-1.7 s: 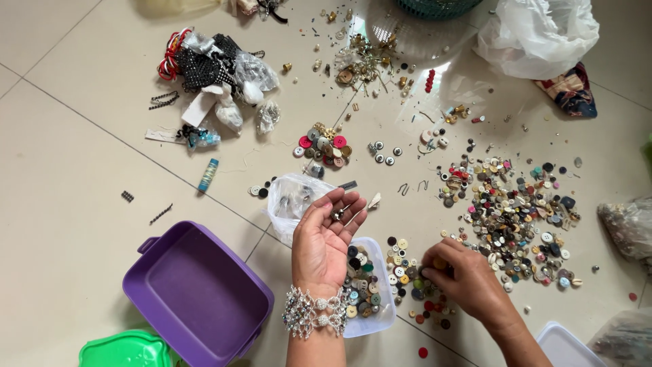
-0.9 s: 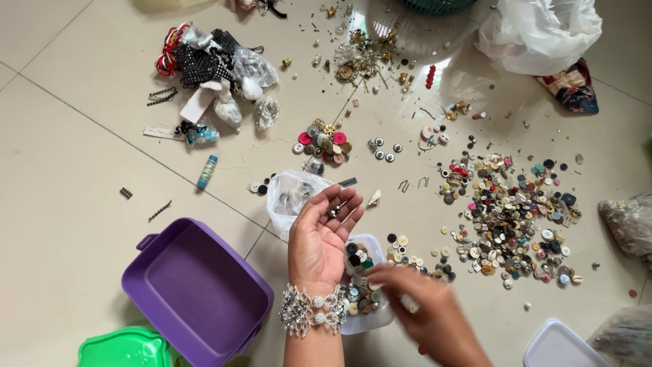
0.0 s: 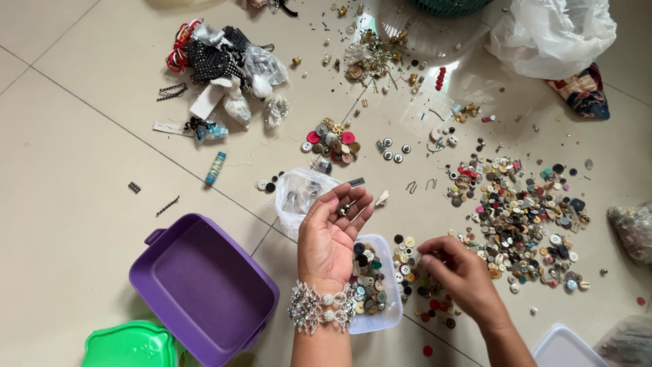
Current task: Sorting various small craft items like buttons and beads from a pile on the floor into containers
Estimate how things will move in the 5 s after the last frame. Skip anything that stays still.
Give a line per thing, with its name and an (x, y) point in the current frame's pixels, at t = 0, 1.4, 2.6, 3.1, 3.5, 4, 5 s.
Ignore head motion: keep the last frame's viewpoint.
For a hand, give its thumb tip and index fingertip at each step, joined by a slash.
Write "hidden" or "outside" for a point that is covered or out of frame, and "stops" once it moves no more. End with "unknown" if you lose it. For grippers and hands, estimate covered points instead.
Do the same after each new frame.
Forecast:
handful of small metal buttons: (343, 209) (344, 211) (335, 208) (333, 208) (333, 208) (340, 206) (323, 210)
left hand: (333, 201)/(345, 188) (334, 201)/(346, 189) (323, 200)/(336, 187) (321, 199)/(333, 186) (323, 201)/(335, 186) (326, 200)/(335, 187) (273, 193)/(292, 179)
right hand: (425, 261)/(422, 251) (420, 249)/(417, 237) (404, 240)/(397, 230) (415, 241)/(414, 235) (412, 255)/(406, 245) (401, 263)/(397, 246) (361, 298)/(343, 285)

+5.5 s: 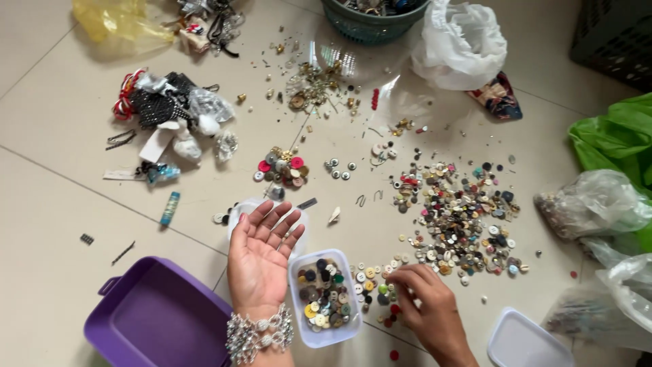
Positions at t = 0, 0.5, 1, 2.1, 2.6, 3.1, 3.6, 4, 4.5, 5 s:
small silver button: hidden hidden (462, 251) (440, 288) (442, 286) (424, 289) (429, 302) (440, 302) (435, 289) (430, 275)
left hand: (241, 217)/(269, 205) (262, 216)/(284, 206) (264, 216)/(288, 208) (263, 217)/(287, 208) (265, 217)/(288, 208) (324, 221)/(344, 215) (437, 301)/(439, 290) (440, 300)/(443, 296) (419, 272)/(427, 268) (428, 275)/(434, 268)
right hand: (397, 287)/(390, 277) (430, 247)/(436, 244) (467, 252)/(459, 254) (445, 294)/(433, 253) (444, 285)/(426, 263) (431, 288)/(418, 270) (438, 304)/(439, 289) (447, 307)/(444, 294) (515, 274)/(517, 258) (482, 271)/(489, 251)

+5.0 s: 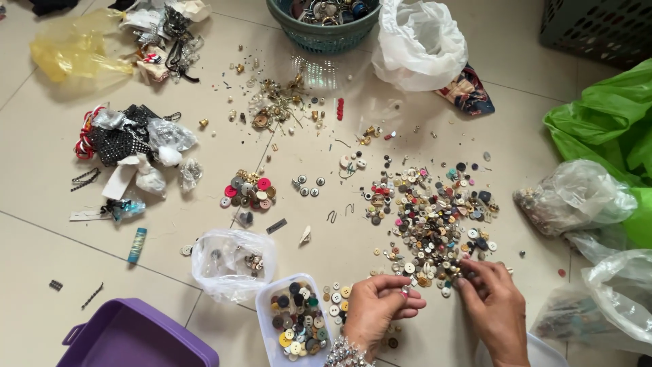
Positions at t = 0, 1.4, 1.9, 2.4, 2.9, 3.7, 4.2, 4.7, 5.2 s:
small silver button: (405, 290) (258, 240) hidden hidden hidden hidden hidden hidden hidden
left hand: (403, 290)/(409, 282) (261, 243)/(256, 231) (292, 237)/(290, 228) (307, 238)/(305, 230) (333, 245)/(333, 237) (402, 263)/(408, 256) (396, 259)/(409, 261) (398, 258)/(410, 262) (407, 264)/(409, 256)
right hand: (459, 281)/(464, 259) (466, 271)/(461, 259) (471, 270)/(463, 258) (429, 256)/(427, 242) (413, 242)/(415, 237) (430, 261)/(418, 261) (439, 265)/(427, 259) (412, 266)/(412, 257) (421, 265)/(415, 259)

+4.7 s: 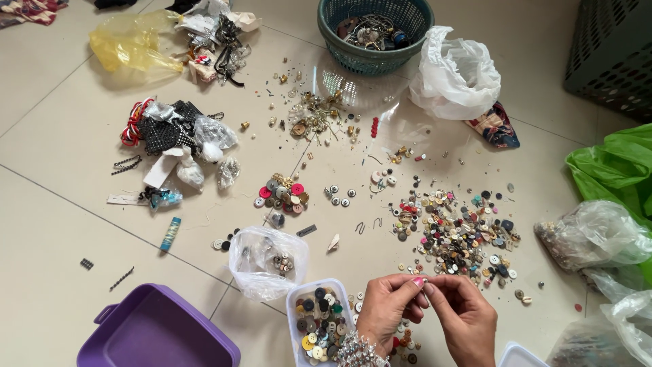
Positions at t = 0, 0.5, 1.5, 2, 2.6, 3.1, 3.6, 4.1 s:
left hand: (419, 279)/(430, 284) (428, 285)/(430, 278) (292, 259)/(288, 255) (285, 258)/(275, 244) (325, 256)/(316, 244) (327, 257)/(318, 244) (333, 256)/(325, 244) (407, 294)/(403, 283)
right hand: (431, 289)/(431, 280) (439, 288)/(432, 282) (435, 297)/(425, 281) (360, 332)/(357, 320) (473, 301)/(472, 289) (489, 300)/(482, 290) (461, 300)/(463, 293) (465, 307)/(458, 298)

